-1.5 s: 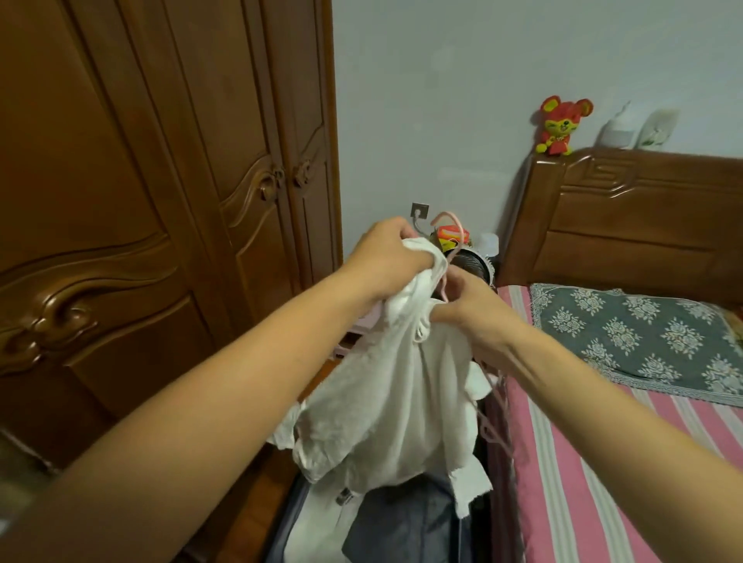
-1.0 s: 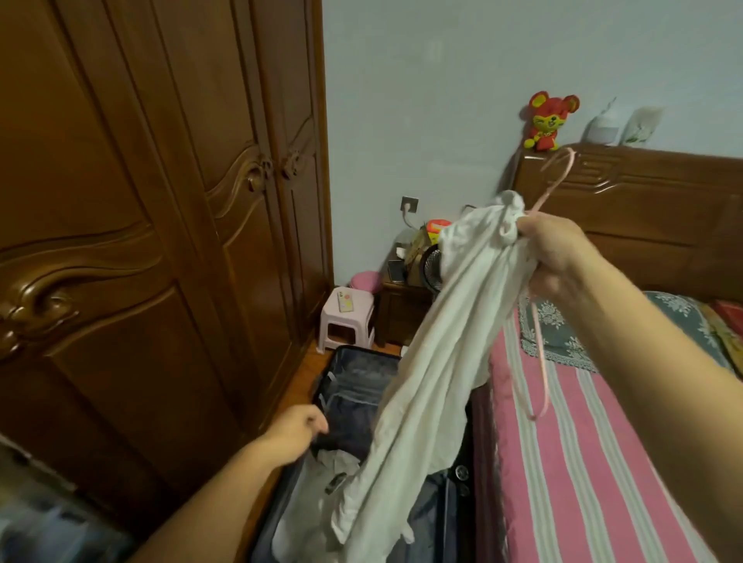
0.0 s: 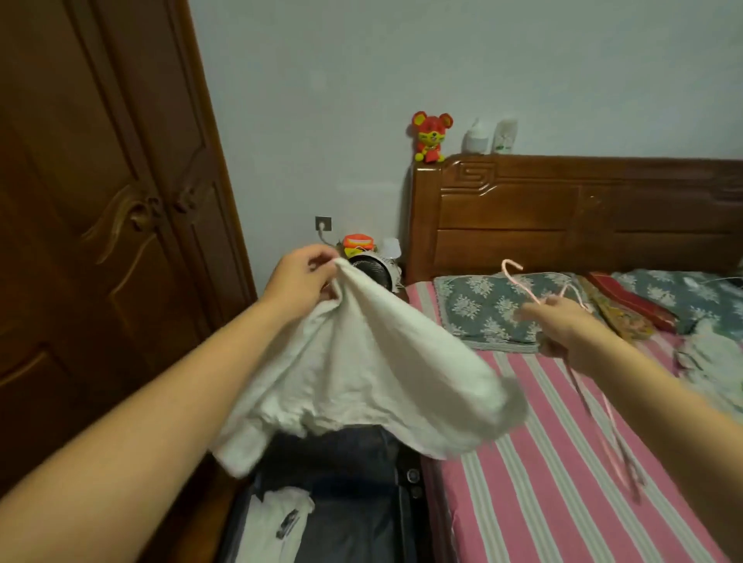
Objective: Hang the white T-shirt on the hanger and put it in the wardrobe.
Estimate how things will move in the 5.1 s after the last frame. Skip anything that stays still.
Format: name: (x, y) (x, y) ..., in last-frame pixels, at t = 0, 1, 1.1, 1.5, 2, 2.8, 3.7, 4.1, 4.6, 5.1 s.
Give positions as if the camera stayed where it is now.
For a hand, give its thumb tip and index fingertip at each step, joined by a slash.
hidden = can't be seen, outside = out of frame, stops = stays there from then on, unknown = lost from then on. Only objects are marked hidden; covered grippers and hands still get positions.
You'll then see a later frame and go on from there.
white T-shirt with small chest text: (366, 371) (188, 458) (186, 443) (259, 421) (318, 400) (300, 380) (260, 486) (255, 477) (245, 451) (232, 465)
pink hanger: (586, 366) (301, 441) (309, 397) (272, 333) (363, 311) (333, 289) (412, 384) (334, 383) (297, 338) (307, 296)
left hand: (333, 267)/(341, 266) (103, 363)/(99, 362) (57, 419)/(47, 423) (280, 376)/(261, 335) (278, 295)/(299, 295) (221, 328)/(230, 325) (247, 394)/(266, 361) (303, 389)/(334, 343) (295, 302)/(273, 305) (277, 271)/(263, 303)
right hand: (518, 316)/(527, 320) (268, 404)/(280, 378) (294, 357)/(305, 333) (260, 289)/(255, 259) (325, 266)/(327, 252) (275, 247)/(290, 266) (426, 354)/(427, 374) (321, 353)/(319, 368) (315, 300)/(312, 302) (283, 378)/(303, 345)

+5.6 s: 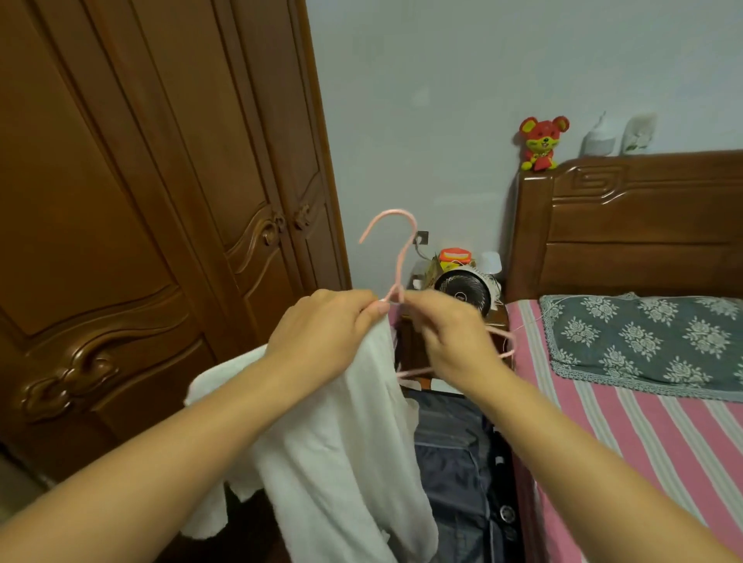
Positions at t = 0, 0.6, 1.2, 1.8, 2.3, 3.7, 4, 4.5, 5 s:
white T-shirt with small chest text: (337, 453) (314, 440) (354, 445) (367, 436) (330, 442) (34, 497) outside outside outside
pink hanger: (389, 331) (318, 313) (327, 327) (344, 308) (302, 318) outside outside outside outside
left hand: (385, 299)/(371, 320) (306, 278)/(301, 295) (320, 293)/(328, 302) (286, 308)/(280, 319) (240, 322)/(233, 327) outside outside outside outside
right hand: (420, 315)/(388, 294) (414, 424)/(419, 422) (401, 319)/(408, 329) (420, 285)/(417, 287) (432, 282)/(421, 278) (87, 367)/(21, 370) (10, 356)/outside outside outside

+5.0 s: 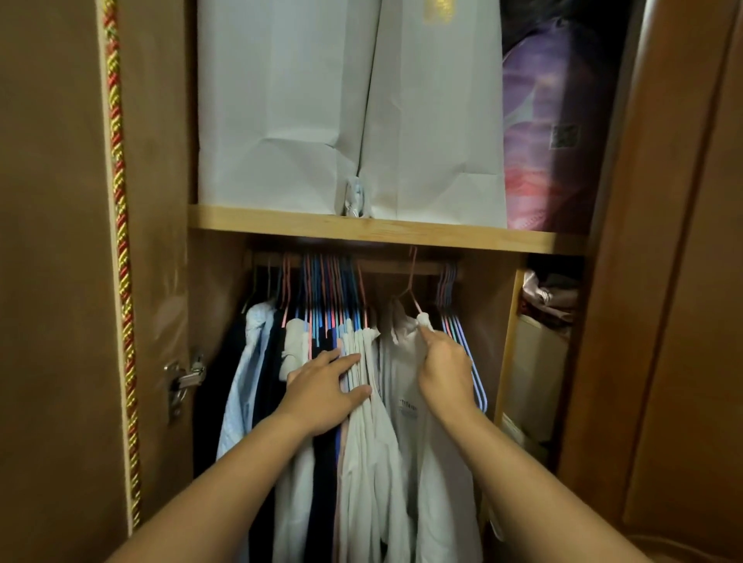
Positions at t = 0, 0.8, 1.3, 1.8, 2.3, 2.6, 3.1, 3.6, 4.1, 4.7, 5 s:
white T-shirt with small chest text: (424, 453) (407, 460) (407, 460) (407, 460) hidden hidden hidden hidden hidden hidden hidden
pink hanger: (410, 311) (367, 321) (367, 321) hidden hidden hidden hidden hidden hidden hidden hidden
light blue hanger: hidden (445, 336) (437, 329) outside hidden hidden hidden hidden hidden hidden hidden
left hand: (371, 383)/(359, 347) (366, 385)/(363, 352) (363, 385)/(356, 352) outside/(513, 562) unknown
right hand: (439, 356)/(423, 321) (450, 392)/(451, 366) (462, 367)/(454, 355) outside unknown

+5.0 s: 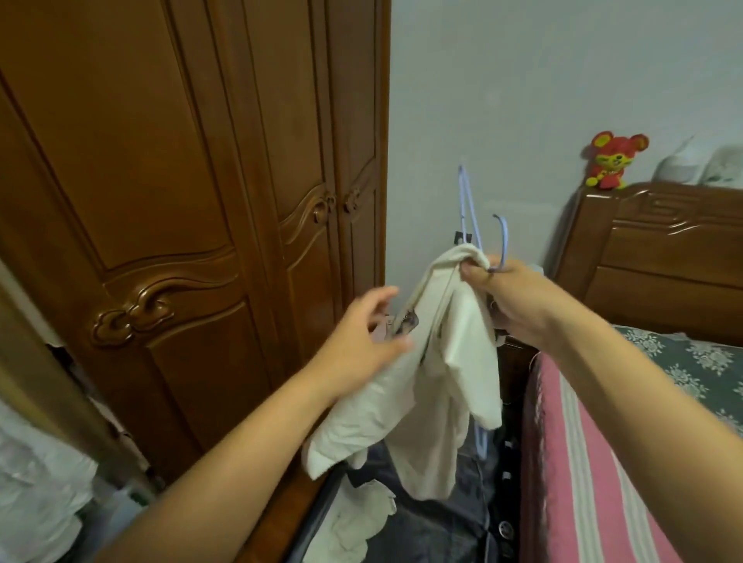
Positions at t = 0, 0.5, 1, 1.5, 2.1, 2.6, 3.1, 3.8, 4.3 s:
white T-shirt with blue graphic: (424, 371) (417, 412) (537, 415) (522, 448) (355, 449) (332, 444) (395, 424) (368, 473) (380, 427)
light blue hanger: (478, 290) (552, 376) (602, 414) (633, 471) (474, 447) (419, 396) (518, 348) (546, 455) (473, 369)
left hand: (416, 340)/(404, 290) (374, 330)/(362, 316) (423, 393)/(433, 405) (503, 375)/(516, 383) (423, 366)/(439, 371) (319, 314)/(328, 315) (318, 351)/(347, 332) (389, 392)/(396, 367) (470, 341)/(473, 332)
right hand: (457, 267)/(449, 275) (518, 277)/(503, 288) (552, 294)/(537, 306) (583, 352)/(563, 361) (423, 410)/(412, 371) (378, 365)/(396, 384) (458, 292)/(488, 296) (536, 422)/(544, 439) (474, 336)/(468, 346)

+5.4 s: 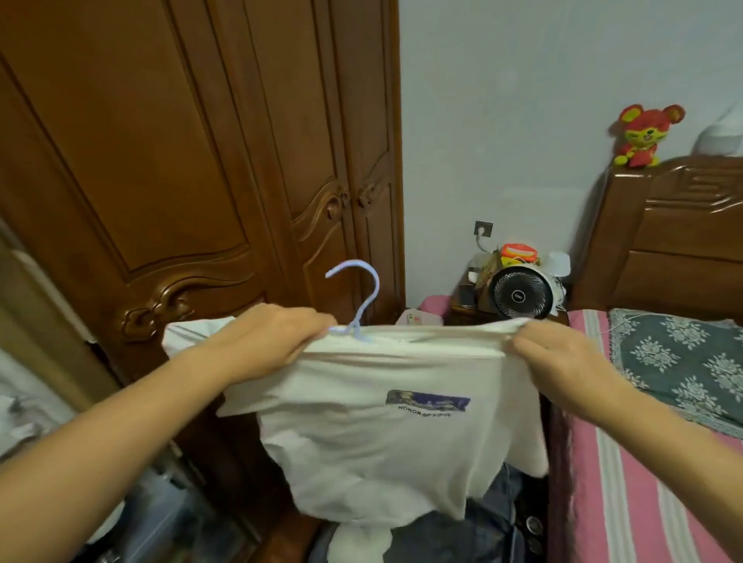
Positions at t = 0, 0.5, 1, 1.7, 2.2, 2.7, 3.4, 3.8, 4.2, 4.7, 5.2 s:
white T-shirt with blue graphic: (389, 418) (372, 422) (371, 408) (281, 392) (95, 357) outside outside stops
light blue hanger: (354, 337) (331, 308) (372, 267) (160, 278) outside outside outside outside outside hidden hidden
pink hanger: hidden hidden hidden hidden hidden hidden outside outside outside (51, 342) (67, 394)
left hand: (322, 333)/(338, 327) (313, 292)/(326, 286) (245, 313)/(229, 269) (106, 291)/(107, 314) outside outside outside outside outside (90, 347)/(59, 308) (100, 372)/(108, 364)
right hand: (531, 344)/(505, 340) (415, 306)/(436, 311) (426, 256)/(433, 265) (286, 301)/(298, 308) (30, 270)/(43, 271) outside outside outside outside (240, 353)/(223, 356) (244, 392)/(237, 396)

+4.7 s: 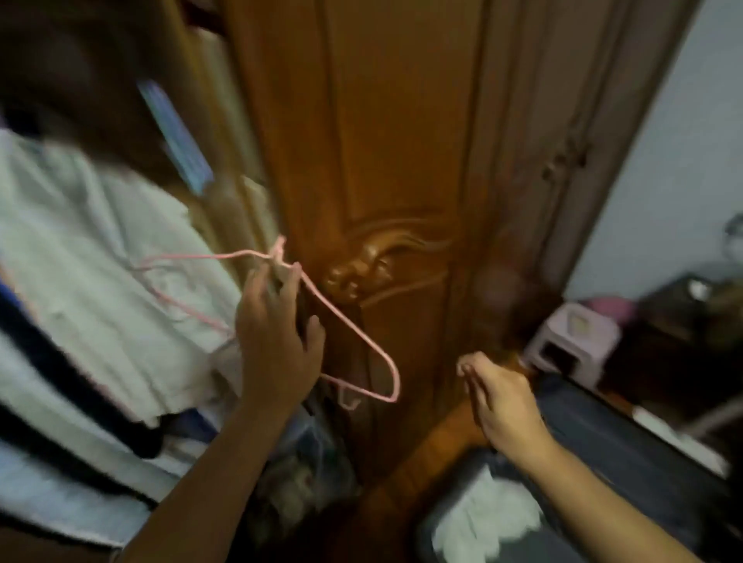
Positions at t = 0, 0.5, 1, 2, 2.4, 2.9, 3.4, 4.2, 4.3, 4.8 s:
pink hanger: (284, 308) (279, 355) (226, 363) outside outside outside outside outside outside hidden
plain white T-shirt: (485, 517) (485, 517) (485, 517) (485, 517) (485, 517) (498, 521) (623, 496) outside outside outside
left hand: (314, 318)/(293, 265) (305, 334)/(315, 329) (255, 328)/(259, 318) outside outside/(472, 558) (491, 535)/(486, 535) (592, 438)/(612, 450) outside outside outside
right hand: (470, 370)/(456, 372) (454, 412)/(441, 411) (322, 389)/(311, 373) outside outside outside outside outside outside outside

